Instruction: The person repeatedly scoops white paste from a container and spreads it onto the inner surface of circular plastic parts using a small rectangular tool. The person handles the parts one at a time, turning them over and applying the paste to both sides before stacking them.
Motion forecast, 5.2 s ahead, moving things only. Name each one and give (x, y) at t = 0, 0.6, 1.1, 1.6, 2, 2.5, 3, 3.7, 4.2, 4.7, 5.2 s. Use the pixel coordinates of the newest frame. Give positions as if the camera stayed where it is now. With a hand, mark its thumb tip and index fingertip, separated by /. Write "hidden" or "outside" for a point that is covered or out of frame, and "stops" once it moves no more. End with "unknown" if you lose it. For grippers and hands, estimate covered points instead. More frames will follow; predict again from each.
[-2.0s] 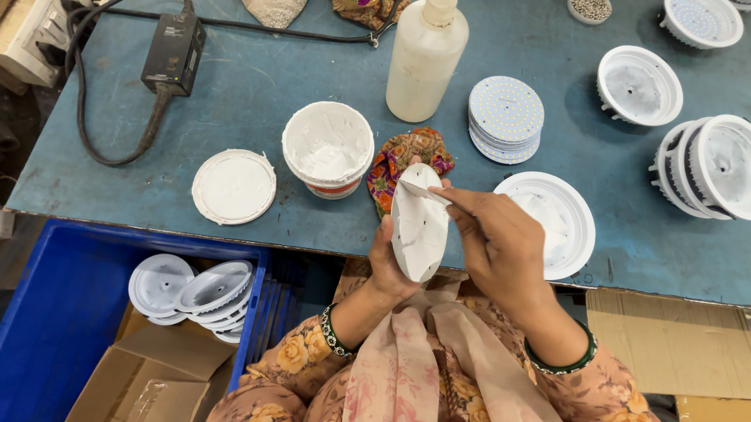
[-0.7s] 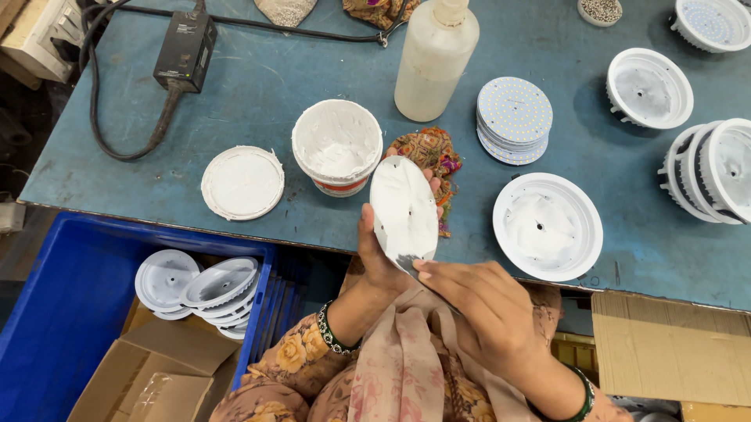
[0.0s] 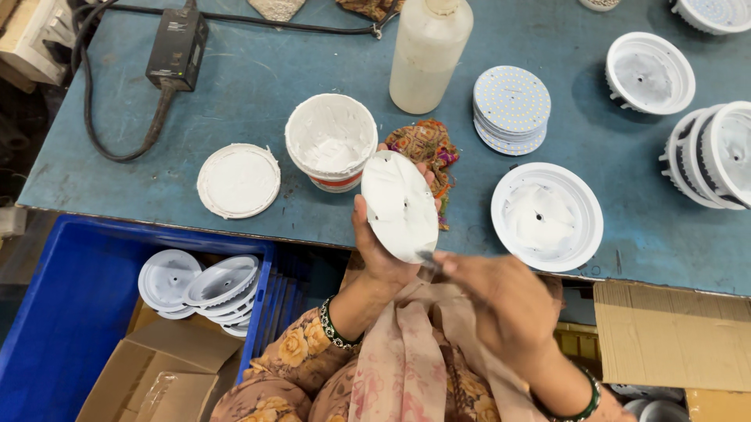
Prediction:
small rectangular metal scraper: (429, 259) (427, 263) (433, 262) (667, 236) (678, 263) (646, 227) (669, 223) (647, 214) (649, 209) (640, 231) (569, 212)
round LED board: (399, 206) (412, 209) (404, 202) (534, 198) (556, 219) (562, 221) (579, 167) (521, 4) (512, 12) stops
white round lamp housing: (547, 217) (547, 217) (547, 217) (547, 217) (547, 217) (547, 217) (575, 164) (526, 1) (514, 16) stops
white round lamp housing: (650, 74) (650, 74) (650, 74) (650, 74) (650, 74) (650, 74) (650, 74) (650, 74) (655, 80) (571, 220) (541, 229)
left hand: (352, 198)/(388, 154) (371, 211)/(397, 149) (360, 197)/(382, 145) (538, 228)/(545, 154) (569, 266)/(599, 211) (553, 277)/(560, 231) (543, 204)/(570, 202) (564, 61)/(578, 30) (620, 117)/(630, 106) (522, 272)/(538, 243) (508, 202)/(510, 191)
right hand: (467, 275)/(453, 259) (468, 288)/(446, 265) (474, 282)/(451, 261) (694, 253)/(685, 244) (697, 280)/(694, 274) (656, 241)/(655, 236) (675, 236)/(675, 227) (666, 223)/(663, 217) (668, 226)/(667, 219) (655, 246)/(656, 231) (569, 218)/(566, 203)

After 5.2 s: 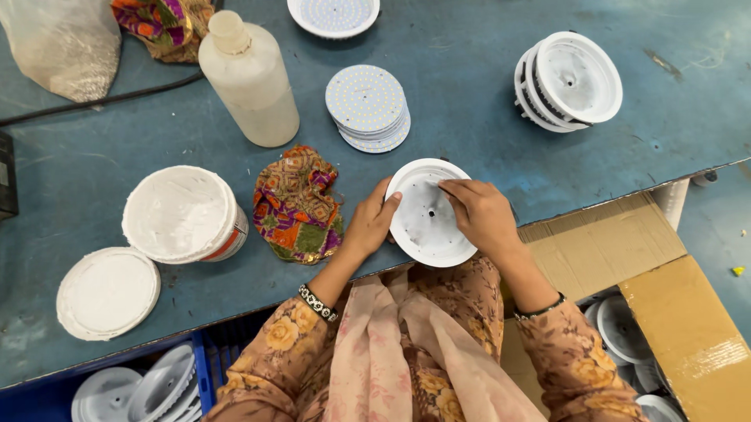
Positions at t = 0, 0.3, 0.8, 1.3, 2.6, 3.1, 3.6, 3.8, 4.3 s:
small rectangular metal scraper: (447, 190) (429, 183) (409, 229) (442, 190) (448, 207) (412, 198) (433, 242) (431, 218) (424, 243)
right hand: (449, 195)/(441, 183) (442, 196)/(430, 180) (426, 250)/(407, 232) (463, 199)/(442, 190) (465, 213)/(452, 201) (424, 209)/(411, 195) (459, 263)/(430, 251) (455, 226)/(436, 216) (448, 261)/(424, 241)

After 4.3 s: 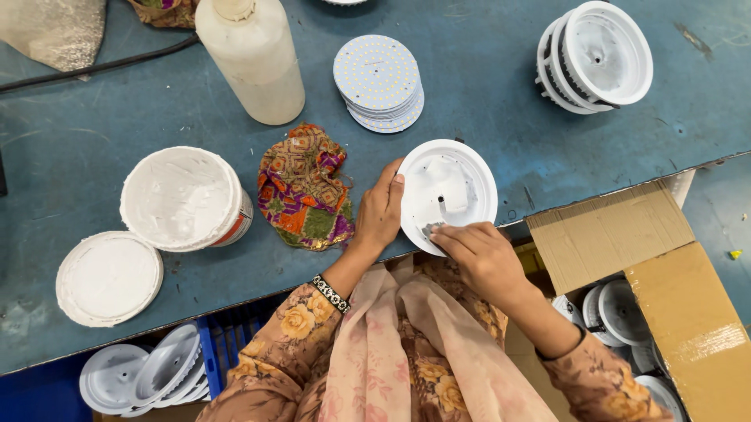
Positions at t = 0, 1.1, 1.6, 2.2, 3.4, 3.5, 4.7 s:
small rectangular metal scraper: (434, 231) (487, 189) (434, 173) (436, 175) (437, 235) (441, 231) (491, 197)
white round lamp housing: (446, 197) (437, 198) (433, 205) (430, 199) (429, 199) (430, 198) (425, 189)
left hand: (397, 176)/(402, 161) (401, 169)/(396, 157) (392, 182)/(388, 172) (387, 177)/(386, 172) (386, 179)/(383, 172) (385, 180)/(383, 172) (415, 85)/(374, 20)
right hand: (459, 250)/(435, 229) (489, 193)/(484, 177) (440, 201)/(428, 176) (455, 190)/(435, 170) (454, 258)/(439, 233) (460, 249)/(444, 227) (507, 194)/(500, 191)

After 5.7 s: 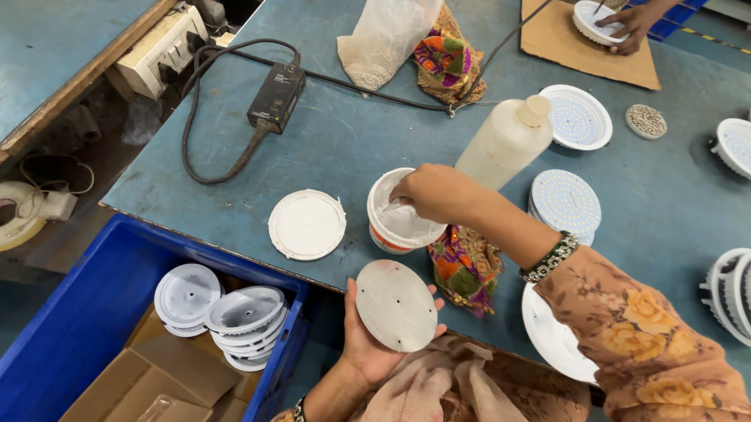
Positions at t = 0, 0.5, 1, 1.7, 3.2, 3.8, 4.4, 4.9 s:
small rectangular metal scraper: (398, 199) (402, 197) (406, 194) (415, 226) (452, 331) (544, 361) (519, 367) (509, 363)
round LED board: (397, 305) (402, 301) (400, 298) (398, 294) (441, 332) (507, 365) (495, 341) (494, 335)
left hand: (345, 280)/(409, 273) (356, 275)/(415, 271) (354, 272)/(414, 265) (347, 270)/(410, 261) (410, 319)/(453, 301) (495, 378)/(501, 304) (467, 326)/(501, 303) (465, 318)/(502, 297)
right hand: (401, 202)/(391, 201) (419, 205)/(419, 200) (406, 197)/(404, 190) (450, 228)/(433, 216) (477, 365)/(467, 337) (546, 369)/(547, 346) (538, 394)/(541, 377) (544, 402)/(532, 376)

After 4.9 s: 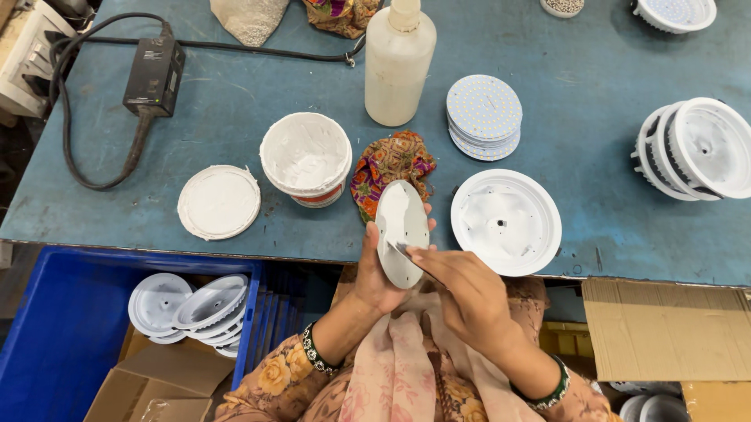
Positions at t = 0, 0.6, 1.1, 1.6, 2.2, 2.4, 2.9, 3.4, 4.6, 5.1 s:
small rectangular metal scraper: (404, 250) (413, 238) (394, 245) (391, 241) (367, 190) (325, 136) (314, 145) (332, 149) (349, 258) (403, 239)
round LED board: (401, 233) (404, 233) (397, 224) (388, 214) (238, 206) (227, 241) (311, 220) (313, 206) (299, 214) (383, 218)
left hand: (367, 225)/(411, 199) (362, 223)/(413, 198) (354, 209)/(408, 191) (346, 202)/(394, 180) (182, 245)/(217, 160) (162, 252)/(226, 201) (249, 214)/(311, 189) (252, 203)/(313, 173) (228, 205)/(299, 160) (354, 234)/(400, 208)
right hand: (446, 275)/(420, 252) (452, 262)/(429, 238) (430, 269)/(407, 248) (430, 270)/(403, 242) (407, 208)/(391, 190) (356, 141)/(338, 123) (315, 143)/(319, 140) (327, 147)/(326, 142) (392, 262)/(370, 253) (429, 266)/(418, 250)

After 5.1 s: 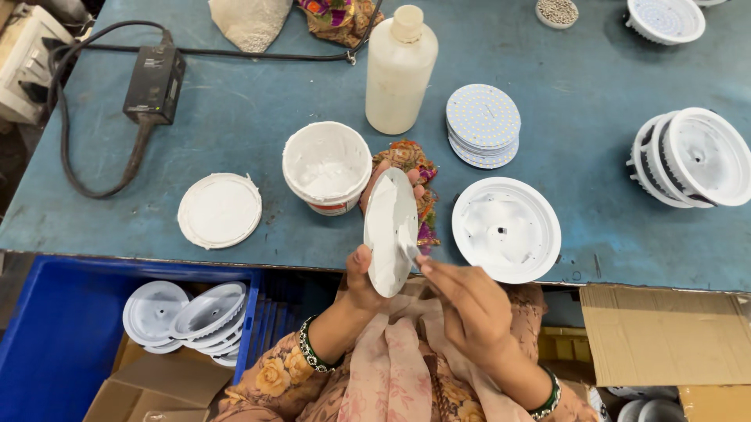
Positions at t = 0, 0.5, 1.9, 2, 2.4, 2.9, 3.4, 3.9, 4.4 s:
small rectangular metal scraper: (414, 254) (481, 214) (442, 240) (443, 260) (469, 214) (486, 232) (464, 274) (474, 242) (495, 254)
round LED board: (391, 232) (443, 251) (420, 218) (420, 216) (432, 233) (435, 232) (433, 223) (455, 239) (454, 237)
left hand: (363, 249)/(407, 221) (427, 277)/(447, 180) (391, 198)/(421, 164) (389, 191)/(424, 166) (394, 208)/(446, 171) (398, 198)/(444, 173) (403, 192)/(430, 165) (434, 222)/(450, 178) (424, 213)/(451, 176)
right hand: (440, 281)/(430, 265) (497, 224)/(495, 207) (473, 266)/(460, 248) (478, 286)/(463, 266) (499, 235)/(491, 218) (515, 251)/(506, 232) (504, 300)/(488, 278) (495, 264)/(491, 248) (520, 270)/(511, 253)

